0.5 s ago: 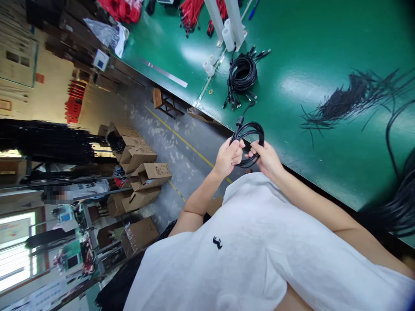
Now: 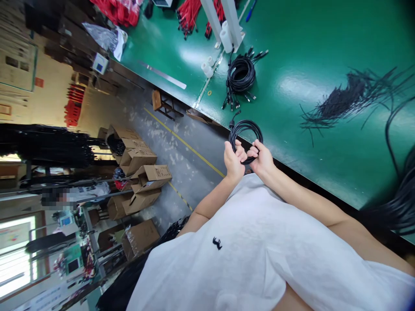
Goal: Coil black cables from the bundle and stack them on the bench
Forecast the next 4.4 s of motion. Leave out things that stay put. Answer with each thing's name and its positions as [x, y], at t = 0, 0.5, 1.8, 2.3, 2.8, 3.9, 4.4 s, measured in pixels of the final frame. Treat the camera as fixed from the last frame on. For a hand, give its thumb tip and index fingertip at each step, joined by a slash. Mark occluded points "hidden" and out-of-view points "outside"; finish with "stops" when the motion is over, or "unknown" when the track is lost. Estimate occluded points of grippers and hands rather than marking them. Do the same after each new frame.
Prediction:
coiled black cable: [246, 142] [248, 142] [265, 162] [253, 149] [279, 150] [258, 153] [252, 150]
black twist tie: hidden hidden [378, 106] [320, 128] [263, 149] [261, 152] [252, 150]
left hand: [225, 140]/[239, 143] [231, 141]/[245, 146] [257, 160]/[257, 170] [247, 147]/[253, 154] [272, 153]/[274, 149] [259, 156]/[260, 157] [253, 154]/[254, 157]
right hand: [254, 135]/[256, 144] [254, 134]/[256, 146] [374, 97]/[383, 108] unknown

